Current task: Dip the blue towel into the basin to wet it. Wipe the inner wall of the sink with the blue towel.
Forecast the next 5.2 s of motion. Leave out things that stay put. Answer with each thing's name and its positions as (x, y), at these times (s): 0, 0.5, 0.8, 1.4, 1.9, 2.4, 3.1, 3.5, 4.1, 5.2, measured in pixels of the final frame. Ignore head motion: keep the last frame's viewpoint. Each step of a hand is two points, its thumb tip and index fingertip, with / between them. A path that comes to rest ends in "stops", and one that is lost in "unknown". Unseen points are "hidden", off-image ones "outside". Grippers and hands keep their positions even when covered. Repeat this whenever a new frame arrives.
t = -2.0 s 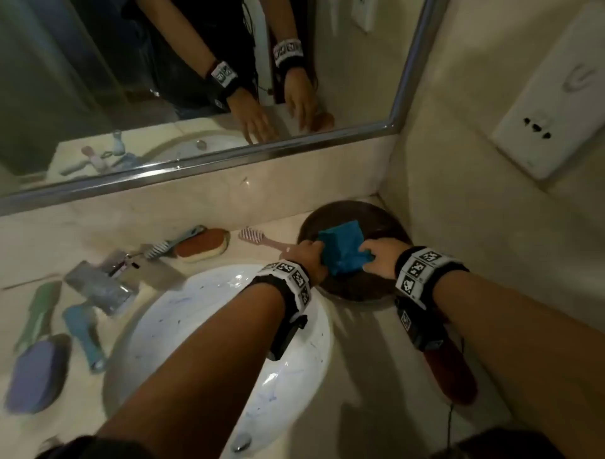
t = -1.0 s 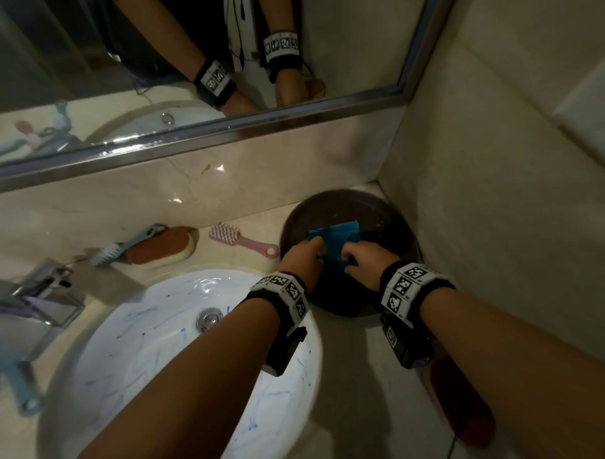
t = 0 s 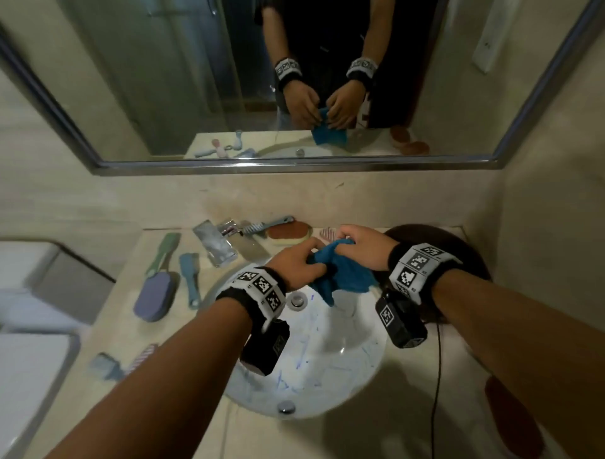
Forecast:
blue towel: (340, 272) (243, 292) (207, 302) (212, 296) (208, 293) (207, 276) (216, 288) (227, 307) (241, 304) (230, 302)
left hand: (331, 270)/(327, 257) (214, 276)/(208, 266) (172, 286)/(175, 283) (189, 305)/(201, 284) (194, 292)/(191, 291) (200, 273)/(199, 261) (210, 283)/(207, 285) (208, 311)/(213, 293) (205, 310)/(203, 286) (206, 294)/(209, 272)
right hand: (335, 247)/(339, 247) (249, 268)/(253, 253) (234, 281)/(214, 272) (227, 298)/(222, 282) (216, 280)/(217, 280) (205, 304)/(204, 257) (210, 301)/(209, 279) (229, 309)/(226, 297) (243, 306)/(240, 295) (233, 302)/(233, 295)

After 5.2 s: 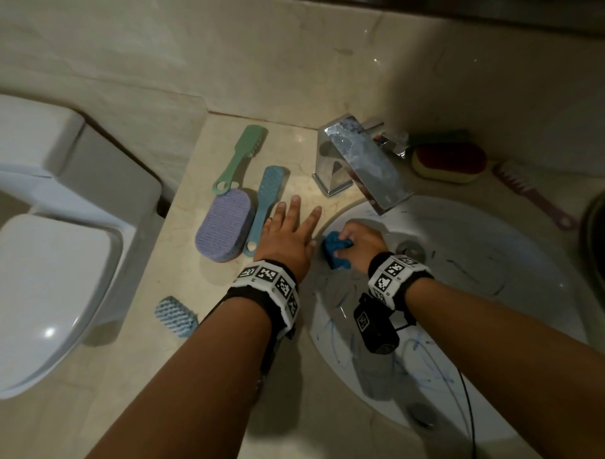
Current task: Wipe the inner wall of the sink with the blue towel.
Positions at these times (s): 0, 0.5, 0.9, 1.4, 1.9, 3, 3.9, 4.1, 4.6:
blue towel: (335, 249) (336, 249) (328, 262) (332, 252) (325, 280) (323, 274) (322, 286) (323, 309) (325, 316)
left hand: (312, 237)/(317, 202) (308, 236)/(317, 203) (311, 237)/(318, 204) (312, 234)/(316, 204) (312, 234)/(317, 204) (311, 233)/(316, 203) (294, 294)/(296, 235) (300, 296)/(297, 235) (306, 296)/(299, 234)
right hand: (339, 249)/(342, 240) (337, 247)/(339, 237) (328, 261)/(327, 247) (330, 250)/(332, 236) (320, 283)/(321, 267) (320, 274)/(323, 259) (318, 286)/(317, 273) (321, 315)/(318, 301) (323, 325)/(318, 311)

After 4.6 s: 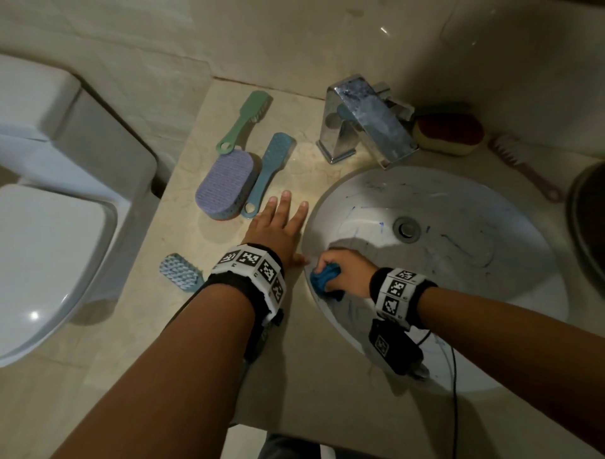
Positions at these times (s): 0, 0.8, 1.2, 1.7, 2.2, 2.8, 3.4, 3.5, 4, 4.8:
blue towel: (325, 280) (324, 282) (321, 261) (321, 269) (326, 285) (325, 286) (332, 299) (340, 312) (350, 321) (323, 278)
left hand: (308, 259)/(302, 199) (309, 259)/(304, 199) (308, 259)/(304, 198) (301, 310)/(299, 214) (305, 315)/(300, 214) (305, 315)/(300, 213) (304, 315)/(300, 212) (305, 314)/(300, 211) (304, 313)/(300, 212) (297, 239)/(302, 185)
right hand: (323, 288)/(319, 275) (321, 288)/(316, 274) (315, 263)/(315, 248) (320, 274)/(315, 258) (325, 289)/(316, 270) (324, 287)/(314, 273) (332, 305)/(320, 290) (341, 324)/(327, 308) (353, 326)/(335, 315) (322, 280)/(321, 268)

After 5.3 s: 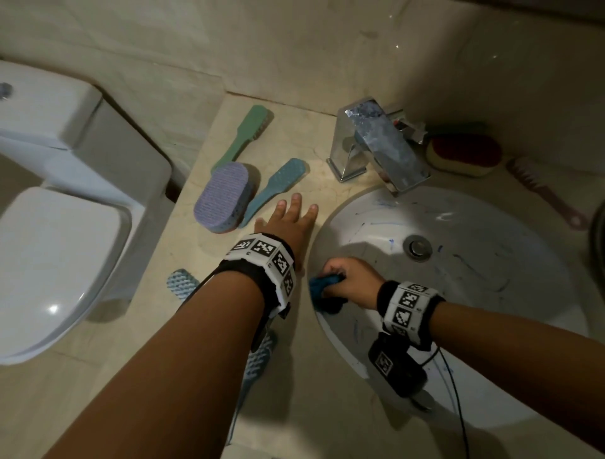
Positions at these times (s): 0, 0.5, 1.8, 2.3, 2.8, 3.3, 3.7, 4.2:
blue towel: (326, 292) (327, 298) (394, 210) (380, 220) (387, 210) (379, 210) (361, 229) (339, 269)
right hand: (322, 292)/(321, 282) (325, 299)/(324, 288) (397, 203)/(404, 210) (380, 218)/(389, 213) (387, 208)/(397, 205) (378, 209)/(388, 207) (358, 228)/(360, 217) (335, 272)/(334, 257)

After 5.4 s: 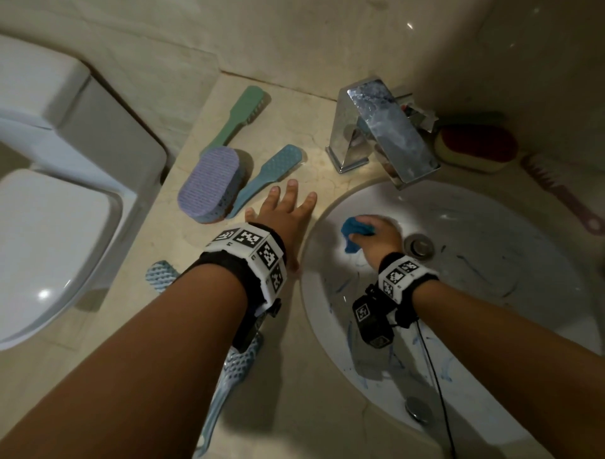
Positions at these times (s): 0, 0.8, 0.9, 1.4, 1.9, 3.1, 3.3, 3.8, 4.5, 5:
blue towel: (355, 233) (341, 238) (346, 232) (337, 243) (329, 258) (332, 288) (336, 319) (339, 311) (384, 230) (342, 269)
right hand: (352, 235)/(356, 220) (340, 236)/(343, 224) (344, 231)/(349, 220) (336, 240)/(336, 229) (327, 259)/(331, 250) (331, 292)/(326, 280) (336, 324)/(328, 309) (336, 311)/(329, 300) (386, 231)/(384, 217) (350, 270)/(335, 261)

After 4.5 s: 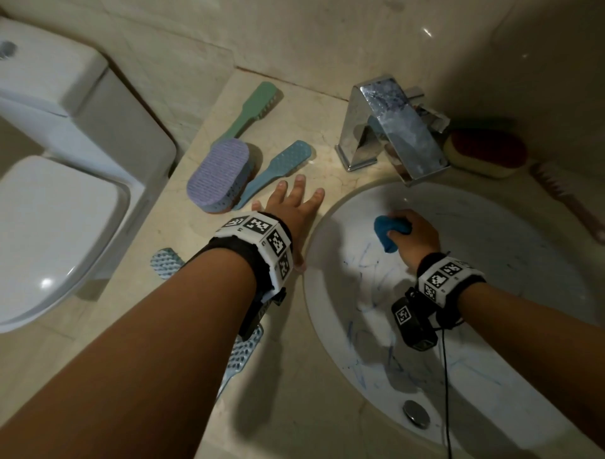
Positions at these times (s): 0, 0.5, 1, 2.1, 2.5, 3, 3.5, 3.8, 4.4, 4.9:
blue towel: (389, 232) (346, 268) (344, 275) (353, 246) (345, 273) (350, 285) (353, 291) (349, 270) (337, 305) (339, 328)
right hand: (391, 232)/(390, 219) (353, 270)/(339, 260) (348, 275)/(337, 264) (356, 254)/(348, 237) (352, 276)/(338, 263) (355, 286)/(344, 276) (358, 293)/(346, 287) (350, 272)/(344, 262) (341, 305)/(336, 300) (347, 329)/(331, 318)

